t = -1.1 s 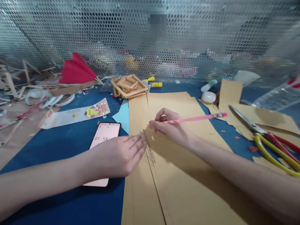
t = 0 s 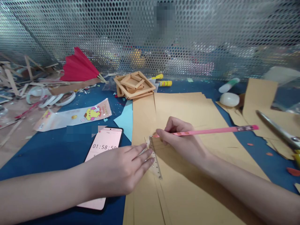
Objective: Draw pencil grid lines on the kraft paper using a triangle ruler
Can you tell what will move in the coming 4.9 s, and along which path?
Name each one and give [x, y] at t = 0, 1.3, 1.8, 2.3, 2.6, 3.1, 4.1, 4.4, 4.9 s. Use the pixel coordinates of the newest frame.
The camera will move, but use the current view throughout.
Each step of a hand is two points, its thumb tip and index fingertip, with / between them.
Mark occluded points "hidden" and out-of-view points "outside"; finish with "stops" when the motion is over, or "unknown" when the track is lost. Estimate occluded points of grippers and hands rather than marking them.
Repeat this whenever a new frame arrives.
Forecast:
pink pencil: [205, 132] [205, 132] [205, 132] [204, 127] [204, 128] [207, 128] [207, 128] [206, 128] [194, 133]
clear triangle ruler: [153, 159] [152, 159] [153, 159] [153, 159] [153, 158] [157, 167] stops
left hand: [142, 168]/[155, 160] [141, 169]/[154, 160] [141, 169]/[154, 161] [142, 168]/[155, 160] [141, 168]/[154, 160] [142, 180]/[157, 169] stops
right hand: [158, 130]/[169, 135] [156, 129]/[168, 136] [157, 131]/[168, 136] [161, 132]/[171, 137] [160, 134]/[170, 138] [160, 135]/[170, 138] [160, 135]/[171, 138] [160, 136]/[172, 139] [164, 160]/[176, 159]

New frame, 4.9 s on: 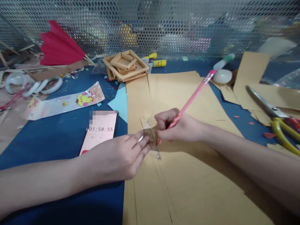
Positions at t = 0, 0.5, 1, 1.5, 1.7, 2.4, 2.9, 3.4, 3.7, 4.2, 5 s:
pink pencil: [186, 107] [178, 116] [246, 134] [226, 152] [225, 152] [234, 152] [235, 153] [235, 153] [238, 153] [222, 157] [299, 216]
clear triangle ruler: [151, 142] [151, 141] [155, 167] [162, 184] [163, 185] [169, 184] [168, 185] [168, 185] [167, 185] [166, 184] [169, 210]
left hand: [139, 154]/[151, 145] [139, 154]/[151, 144] [144, 190]/[158, 174] [150, 207]/[166, 189] [151, 208]/[167, 191] [155, 212]/[170, 191] [152, 213]/[167, 192] [151, 212]/[167, 192] [150, 210]/[167, 191] [152, 209]/[166, 193] outside/[173, 221]
right hand: [158, 135]/[169, 132] [160, 143]/[171, 137] [168, 143]/[182, 145] [166, 148]/[181, 156] [165, 148]/[180, 156] [167, 150]/[184, 158] [169, 150]/[184, 159] [169, 150]/[184, 159] [171, 158]/[187, 165] [177, 186]/[198, 186] [187, 191]/[212, 206]

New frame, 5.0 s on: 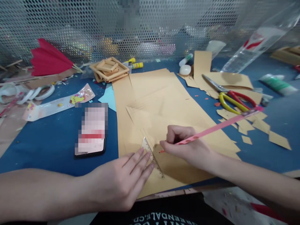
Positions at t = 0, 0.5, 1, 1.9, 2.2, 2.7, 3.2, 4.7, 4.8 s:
pink pencil: [211, 130] [207, 134] [209, 135] [201, 130] [196, 130] [198, 130] [198, 128] [163, 81] [163, 81]
clear triangle ruler: [151, 158] [154, 160] [156, 159] [155, 159] [156, 159] [152, 163] [147, 159] [137, 113] [136, 113]
left hand: [142, 181]/[155, 165] [146, 184]/[159, 166] [146, 184]/[160, 167] [146, 185]/[159, 167] [146, 185]/[160, 167] [143, 192]/[156, 173] [137, 185]/[151, 166] [130, 116]/[138, 115] [130, 117]/[137, 115]
right hand: [161, 143]/[175, 145] [160, 146]/[172, 148] [160, 146]/[174, 149] [163, 152]/[175, 151] [163, 153]/[176, 152] [162, 151]/[176, 152] [164, 142]/[179, 144] [134, 94]/[141, 96] [134, 94]/[142, 96]

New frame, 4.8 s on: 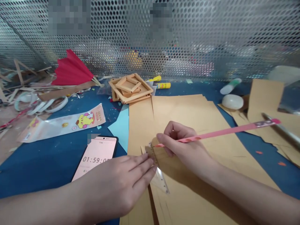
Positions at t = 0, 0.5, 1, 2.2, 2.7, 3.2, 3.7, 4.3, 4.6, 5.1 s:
pink pencil: [217, 134] [219, 141] [215, 135] [214, 128] [217, 130] [215, 129] [214, 129] [210, 129] [215, 135] [250, 173]
clear triangle ruler: [157, 172] [156, 170] [155, 170] [155, 170] [156, 171] [159, 180] stops
left hand: [146, 183]/[157, 171] [145, 179]/[156, 170] [143, 179]/[156, 170] [142, 179]/[156, 171] [141, 181]/[155, 173] [141, 191]/[157, 181] [142, 192]/[157, 181] [142, 190]/[157, 179] [141, 188]/[156, 179] [139, 187]/[156, 180]
right hand: [158, 135]/[169, 143] [157, 136]/[167, 140] [157, 137]/[169, 143] [160, 140]/[174, 144] [159, 142]/[172, 147] [160, 142]/[172, 147] [159, 142]/[172, 146] [159, 142]/[171, 146] [162, 151]/[175, 156] [175, 184]/[196, 193]

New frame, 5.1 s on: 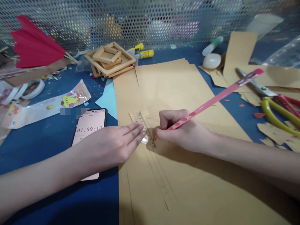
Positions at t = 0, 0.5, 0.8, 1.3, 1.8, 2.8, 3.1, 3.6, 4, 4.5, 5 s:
pink pencil: [209, 104] [200, 104] [201, 105] [228, 110] [217, 115] [234, 123] [250, 143] [245, 152] [248, 153] [249, 152] [248, 155]
clear triangle ruler: [145, 132] [146, 131] [145, 134] [158, 164] [162, 171] [161, 170] [160, 170] [161, 170] [162, 174] [167, 183] [167, 182]
left hand: [130, 139]/[144, 134] [130, 138]/[144, 134] [129, 143]/[144, 136] [146, 183]/[159, 170] [148, 188]/[163, 173] [148, 188]/[162, 173] [149, 187]/[163, 173] [146, 185]/[163, 174] [149, 193]/[165, 180] [154, 210]/[171, 190] [155, 211]/[170, 190]
right hand: [158, 131]/[172, 131] [159, 135]/[173, 134] [159, 135]/[173, 134] [159, 139]/[175, 140] [161, 139]/[174, 141] [166, 148]/[181, 151] [175, 165]/[193, 170] [177, 173]/[198, 179] [178, 173]/[199, 180] [179, 175]/[198, 179] [181, 181]/[203, 186]

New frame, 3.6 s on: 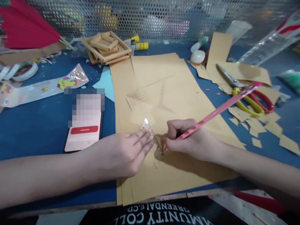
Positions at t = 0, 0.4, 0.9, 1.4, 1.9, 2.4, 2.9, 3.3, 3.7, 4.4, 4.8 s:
pink pencil: [212, 116] [214, 116] [215, 116] [214, 117] [210, 119] [204, 115] [238, 96] [286, 85] [271, 106] [249, 118] [236, 124]
clear triangle ruler: [152, 139] [153, 142] [157, 147] [157, 146] [157, 146] [151, 153] [152, 140] hidden hidden hidden hidden
left hand: [140, 150]/[153, 142] [142, 156]/[155, 146] [146, 165]/[159, 152] [147, 166]/[159, 153] [146, 167]/[159, 154] [140, 181]/[154, 162] [133, 165]/[151, 142] [84, 93]/[89, 64] [84, 91]/[74, 67] unknown
right hand: [165, 141]/[180, 141] [166, 141]/[181, 142] [167, 142]/[180, 141] [168, 145]/[183, 144] [169, 154]/[185, 149] [171, 135]/[190, 133] [206, 96]/[224, 100] [242, 60]/[222, 77] [234, 65]/[206, 90] [209, 91]/[198, 105] [199, 100]/[195, 111]

